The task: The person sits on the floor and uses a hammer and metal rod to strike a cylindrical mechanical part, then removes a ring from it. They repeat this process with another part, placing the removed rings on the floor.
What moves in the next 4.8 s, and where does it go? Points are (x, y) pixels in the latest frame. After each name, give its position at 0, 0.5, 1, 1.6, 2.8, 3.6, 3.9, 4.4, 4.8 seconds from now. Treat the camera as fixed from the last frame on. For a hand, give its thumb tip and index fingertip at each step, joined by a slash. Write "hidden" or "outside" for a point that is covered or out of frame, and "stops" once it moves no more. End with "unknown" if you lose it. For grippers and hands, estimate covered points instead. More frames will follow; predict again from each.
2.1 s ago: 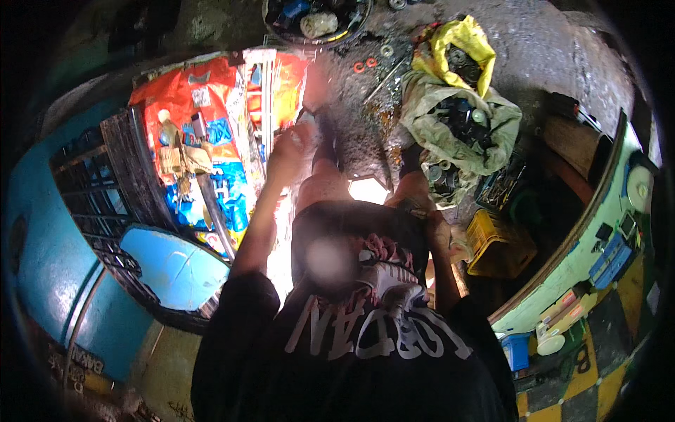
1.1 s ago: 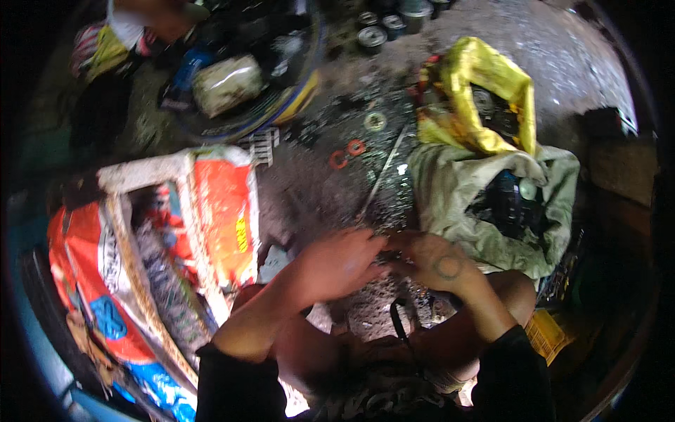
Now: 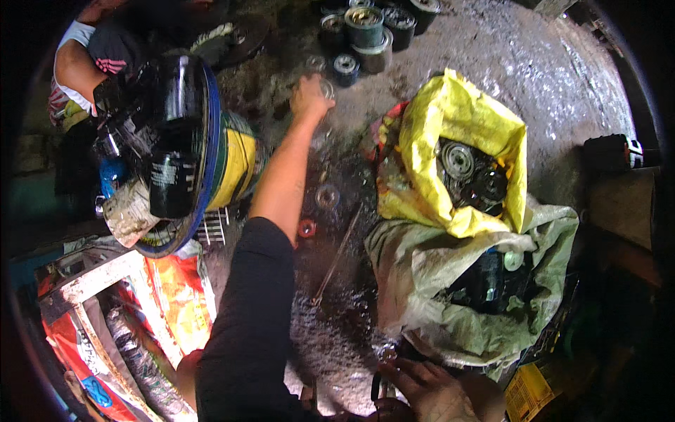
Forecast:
small dark oil filter with silver top: (325, 92) (353, 268) (370, 284) stops
small dark blue oil filter: (345, 70) (345, 70) (345, 70) (363, 81) (377, 263) stops
small black oil filter: (314, 65) (314, 65) (314, 65) (314, 65) (340, 63) (383, 240) (388, 234) stops
large teal oil filter: (364, 25) (364, 25) (364, 25) (364, 25) (364, 25) (364, 25) (388, 18) (391, 72) (380, 198)
left hand: (333, 104)/(318, 78) (346, 278)/(363, 246) (388, 199)/(372, 189) (365, 89)/(349, 63) (342, 76)/(337, 52) (385, 245)/(390, 214) (393, 30)/(370, 0) (384, 76)/(369, 31) (368, 215)/(386, 180)
right hand: (386, 400)/(391, 367) (375, 414)/(382, 375) (393, 407)/(397, 373) (395, 408)/(397, 376) (405, 409)/(391, 393) outside/(389, 388) (399, 408)/(402, 368) (398, 406)/(402, 373) (382, 418)/(387, 382)

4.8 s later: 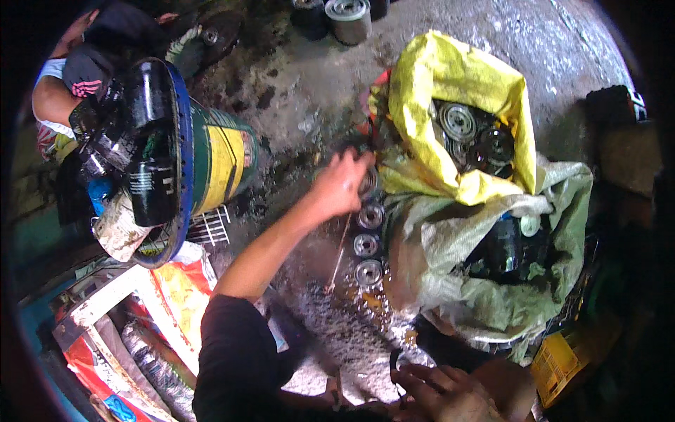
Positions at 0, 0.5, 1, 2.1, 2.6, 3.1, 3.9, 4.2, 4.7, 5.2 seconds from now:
large teal oil filter: (362, 177) (384, 198) (379, 209) stops
medium black oil filter: (309, 18) (309, 18) (309, 18) (297, 33) (369, 174) (360, 164) stops
black oil filter with blue label: outside outside outside outside outside (312, 20) (334, 116) (292, 216) outside hidden
left hand: (355, 198)/(367, 158) (368, 220)/(398, 186) (347, 81)/(339, 74) (317, 33)/(280, 30) (366, 198)/(358, 157) (313, 36)/(303, 21) (309, 137)/(298, 119) (289, 235)/(288, 206) (215, 410)/(192, 395) outside
right hand: (399, 413)/(399, 375) (405, 406)/(402, 363) (419, 395)/(414, 354) (452, 365)/(453, 327) (451, 360)/(452, 319) (460, 355)/(455, 320) (442, 370)/(440, 329) (442, 368)/(428, 329) (422, 407)/(424, 379) (367, 373)/(371, 349)

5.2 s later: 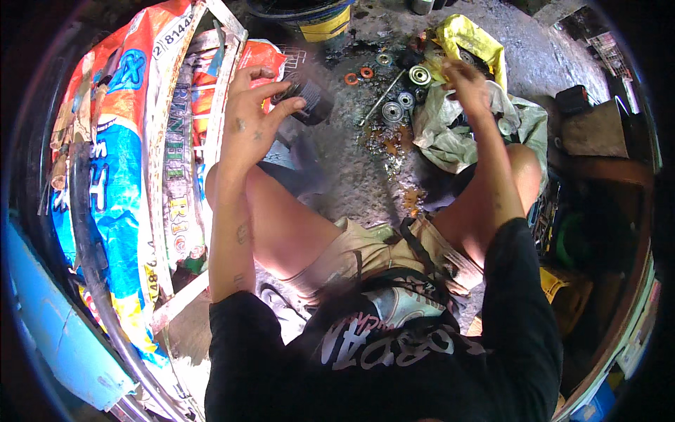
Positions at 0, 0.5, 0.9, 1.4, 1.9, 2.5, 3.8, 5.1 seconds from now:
small dark oil filter with silver top: (391, 112) (402, 109) (394, 118) (436, 87) (439, 82) stops
small dark blue oil filter: (405, 101) (405, 101) (405, 101) (405, 101) (415, 99) (413, 84) stops
black oil filter with blue label: (304, 99) (351, 34) (365, 10) (352, 7) (337, 17) (318, 28) (311, 70) (459, 115)
left hand: (298, 103)/(285, 82) (338, 76)/(333, 52) (336, 71)/(331, 47) (327, 73)/(319, 49) (316, 84)/(311, 60) (313, 99)/(311, 79) (324, 129)/(328, 108) (74, 165)/(65, 154)
right hand: (445, 65)/(443, 65) (396, 129)/(399, 104) (399, 137)/(392, 115) (423, 83)/(437, 78) (409, 119)/(412, 99) (378, 115)/(381, 122) (365, 105)/(386, 96) (444, 133)/(452, 106)

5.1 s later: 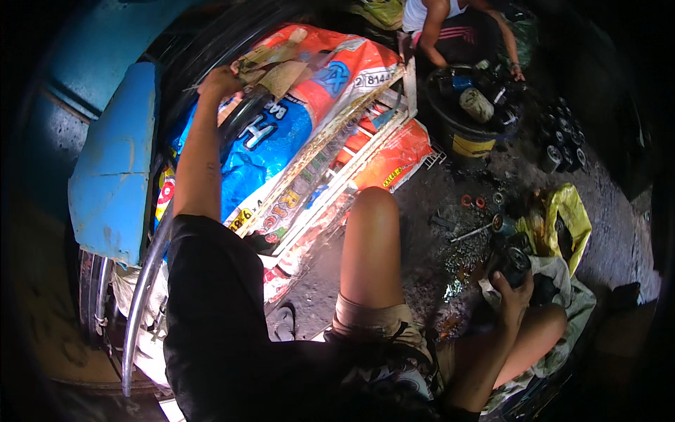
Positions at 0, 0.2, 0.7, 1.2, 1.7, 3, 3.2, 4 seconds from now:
black oil filter with blue label: (513, 264) (513, 279) (515, 263) (487, 219) (464, 202) (454, 201) (452, 202) (448, 202)
knife with wrapped wooden handle: (241, 72) (220, 68) (321, 125) (388, 171) (368, 244) (414, 215) (393, 210) (427, 211)
left hand: (232, 94)/(229, 79) (220, 88)/(210, 73) (315, 138)/(324, 138) (387, 190)/(382, 181) (370, 258)/(369, 252) (410, 230)/(408, 215) (401, 226)/(394, 215) (418, 217)/(422, 204)
right hand: (497, 274)/(512, 258) (494, 280)/(511, 264) (503, 256)/(512, 253) (471, 237)/(486, 228) (452, 210)/(465, 212) (446, 215)/(456, 210) (443, 215)/(453, 210) (461, 239)/(465, 251)

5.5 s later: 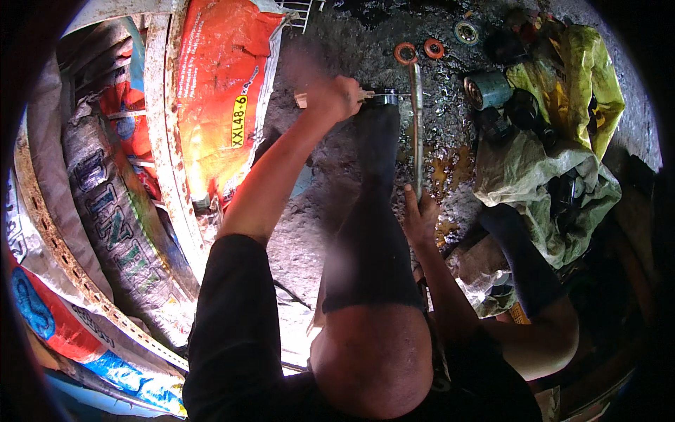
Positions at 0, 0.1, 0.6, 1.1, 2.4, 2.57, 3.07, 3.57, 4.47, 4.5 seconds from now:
knife with wrapped wooden handle: (364, 95) (362, 93) (369, 91) (368, 87) (377, 87) (371, 87) (376, 87) (365, 95) (371, 92) (371, 90)
long metal rod: (417, 132) (408, 127) (402, 113) (410, 112) (414, 105) (468, 69) (424, 75) (469, 99) (450, 94) (456, 92)
left hand: (357, 106)/(349, 95) (357, 103)/(348, 91) (356, 99)/(349, 93) (354, 94)/(350, 87) (362, 95)/(358, 87) (353, 97)/(352, 87) (352, 93)/(350, 86) stops
right hand: (408, 186)/(407, 199) (405, 182)/(401, 193) (403, 168)/(405, 174) (409, 170)/(407, 178) (415, 160)/(415, 175) (450, 140)/(436, 155) (421, 143)/(419, 157) (443, 166)/(428, 178) (429, 163)/(420, 177) (430, 162)/(420, 175)

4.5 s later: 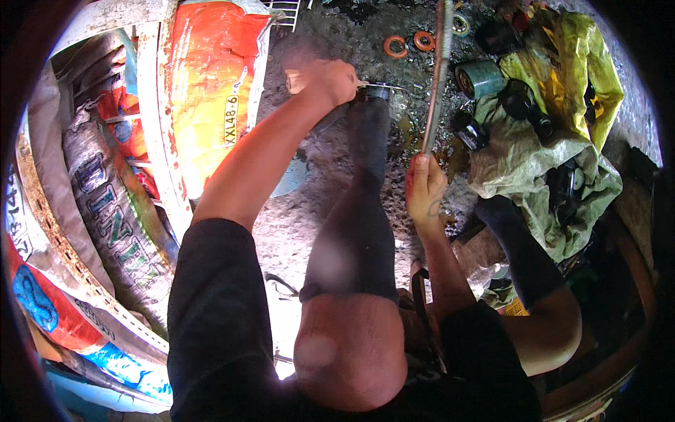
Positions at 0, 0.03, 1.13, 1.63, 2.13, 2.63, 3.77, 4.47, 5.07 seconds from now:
long metal rod: (438, 82) (443, 80) (528, 76) (513, 76) (415, 77) (399, 90) (416, 112) (399, 102) (433, 78)
left hand: (346, 85)/(343, 81) (347, 84)/(344, 79) (344, 88)/(343, 81) (344, 87)/(342, 79) (347, 85)/(345, 80) (346, 85)/(348, 74) (365, 86)/(354, 75) (347, 86)/(345, 81) (347, 89)/(347, 83)
right hand: (420, 153)/(413, 167) (421, 152)/(412, 165) (446, 135)/(422, 132) (422, 136)/(411, 139) (412, 132)/(408, 140) (406, 130)/(411, 142) (413, 167)/(404, 186) (403, 159)/(401, 172) (410, 157)/(403, 169)

